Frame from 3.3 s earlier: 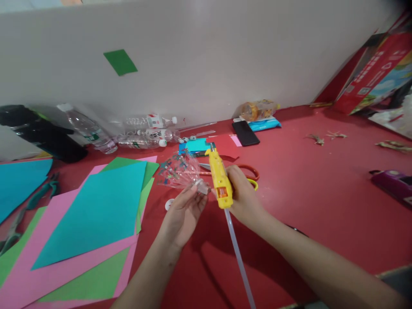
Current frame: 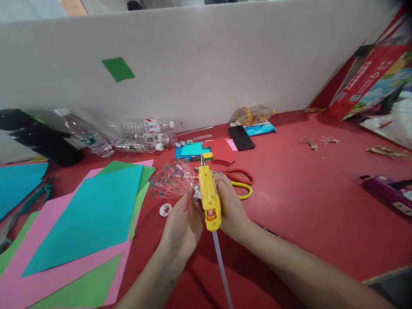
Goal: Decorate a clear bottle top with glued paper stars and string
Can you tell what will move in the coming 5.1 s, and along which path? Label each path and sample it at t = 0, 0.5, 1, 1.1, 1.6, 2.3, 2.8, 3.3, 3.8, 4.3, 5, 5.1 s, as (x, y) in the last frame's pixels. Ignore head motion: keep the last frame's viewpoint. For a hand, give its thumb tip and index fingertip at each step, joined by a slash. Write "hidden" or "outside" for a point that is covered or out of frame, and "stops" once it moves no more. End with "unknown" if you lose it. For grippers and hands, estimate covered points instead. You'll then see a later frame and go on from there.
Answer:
clear bottle top with stars: (175, 180) (165, 174) (160, 181) (159, 180) (162, 179) (157, 179) (161, 179) (162, 180) (161, 180) stops
yellow hot glue gun: (209, 197) (203, 172) (204, 181) (208, 177) (217, 177) (224, 198) (222, 201) (220, 213) (220, 213) (220, 213) (223, 209) (222, 210)
left hand: (194, 189)/(201, 186) (185, 186)/(186, 176) (179, 191)/(180, 184) (179, 190)/(179, 185) (180, 190)/(182, 185) (171, 189)/(175, 183) (175, 190)/(178, 184) (176, 192)/(179, 186) (175, 192)/(180, 185) (176, 192)/(177, 185) (174, 189)/(174, 186) (173, 190)/(173, 186)
right hand: (203, 203)/(206, 197) (197, 186)/(199, 180) (193, 195)/(195, 187) (197, 189)/(198, 186) (207, 189)/(207, 191) (212, 208)/(217, 210) (212, 209)/(222, 215) (214, 213)/(222, 217) (213, 214)/(223, 216) (214, 215)/(223, 216) (212, 210)/(224, 217) (211, 212)/(223, 217)

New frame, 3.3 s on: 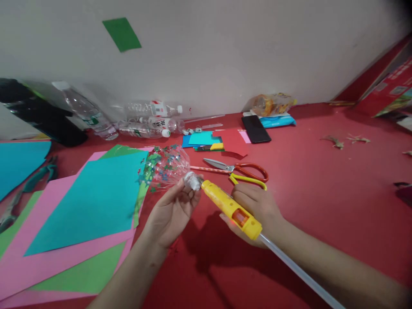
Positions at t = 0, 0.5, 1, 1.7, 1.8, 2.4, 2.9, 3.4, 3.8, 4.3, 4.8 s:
clear bottle top with stars: (169, 168) (167, 168) (167, 169) (164, 167) (164, 167) (161, 166) (164, 168) (186, 178) (186, 177) (178, 186) (176, 189)
yellow hot glue gun: (233, 210) (232, 210) (232, 210) (237, 206) (236, 207) (242, 183) (211, 201) (218, 200) stops
left hand: (183, 183)/(187, 177) (182, 182)/(189, 175) (183, 183)/(185, 176) (180, 180)/(181, 177) (179, 180)/(181, 176) (178, 178)/(179, 175) (186, 181)/(185, 176) (207, 194)/(206, 190) (209, 194)/(206, 186) (210, 202)/(198, 186) (213, 206)/(203, 187)
right hand: (226, 211)/(235, 216) (225, 210)/(236, 214) (225, 211)/(235, 214) (224, 207)/(238, 215) (223, 209)/(237, 215) (230, 191)/(232, 191) (222, 205)/(220, 193) (223, 201)/(222, 198) (227, 198)/(224, 199) (225, 206)/(224, 203) (229, 205)/(230, 207)

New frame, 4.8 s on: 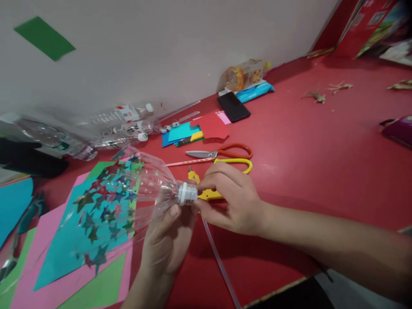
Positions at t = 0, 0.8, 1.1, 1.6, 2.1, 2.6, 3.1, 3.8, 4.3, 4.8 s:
clear bottle top with stars: (135, 197) (147, 184) (149, 184) (151, 182) (151, 187) (150, 188) (160, 177) (164, 176) (160, 177) (152, 181)
left hand: (181, 204)/(173, 185) (183, 199)/(180, 188) (183, 203)/(177, 192) (186, 198)/(181, 187) (187, 202)/(182, 184) (185, 203)/(179, 187) (186, 200)/(184, 192) (188, 197)/(189, 187) (185, 195)/(183, 187) (182, 192)/(181, 184)
right hand: (199, 197)/(200, 199) (202, 194)/(194, 184) (204, 196)/(196, 189) (203, 195)/(199, 191) (206, 198)/(199, 193) (206, 199)/(200, 194) (206, 196)/(205, 196) (207, 193)/(204, 193) (203, 190)/(201, 188) (200, 192)/(201, 190)

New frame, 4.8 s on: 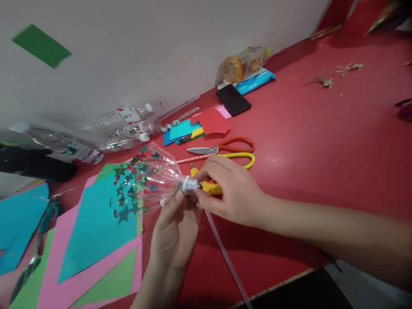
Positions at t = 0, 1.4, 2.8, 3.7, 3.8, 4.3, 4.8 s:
clear bottle top with stars: (153, 179) (121, 173) (122, 178) stops
yellow hot glue gun: (204, 186) (203, 192) (216, 172) stops
left hand: (184, 189)/(182, 181) (151, 182)/(153, 174) (153, 183)/(151, 177) stops
right hand: (201, 188)/(202, 186) (231, 191)/(220, 186) (204, 186)/(214, 198) (204, 188)/(211, 196) (203, 188)/(205, 195) (204, 186)/(211, 196) (203, 187)/(220, 196)

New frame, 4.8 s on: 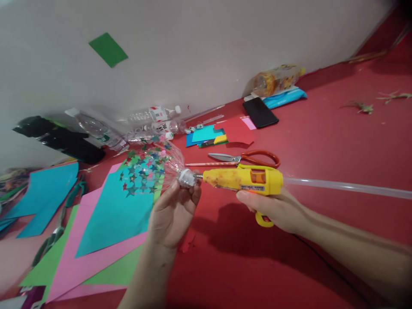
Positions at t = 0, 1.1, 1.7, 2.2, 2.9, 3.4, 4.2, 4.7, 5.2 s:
clear bottle top with stars: (157, 168) (158, 167) (157, 167) (158, 168) (156, 169) (145, 167) (192, 177) stops
yellow hot glue gun: (246, 181) (246, 179) (246, 179) (245, 179) (247, 180) (223, 199) (239, 219) stops
left hand: (182, 179)/(181, 174) (183, 180)/(182, 175) (182, 179)/(182, 173) (183, 179)/(183, 175) (181, 180)/(182, 173) (170, 177)/(171, 169) (211, 192)/(210, 185) (211, 192)/(212, 184) (214, 192)/(214, 185)
right hand: (234, 193)/(249, 205) (234, 192)/(239, 205) (234, 192)/(253, 208) (236, 191)/(237, 203) (235, 194)/(249, 208) (234, 208)/(232, 201) (231, 192)/(229, 189) (234, 192)/(228, 189) (236, 192)/(231, 192)

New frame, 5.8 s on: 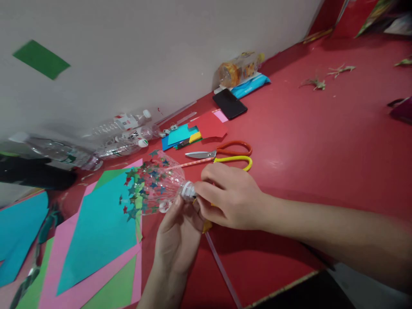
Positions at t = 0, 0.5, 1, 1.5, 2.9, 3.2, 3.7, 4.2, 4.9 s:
clear bottle top with stars: (158, 184) (155, 184) (150, 184) (155, 183) (166, 180) (164, 180) (166, 180) stops
right hand: (201, 195)/(200, 197) (201, 195)/(201, 195) (198, 194)/(198, 190) (201, 192)/(201, 190) (195, 202)/(201, 193) (204, 199)/(202, 194) stops

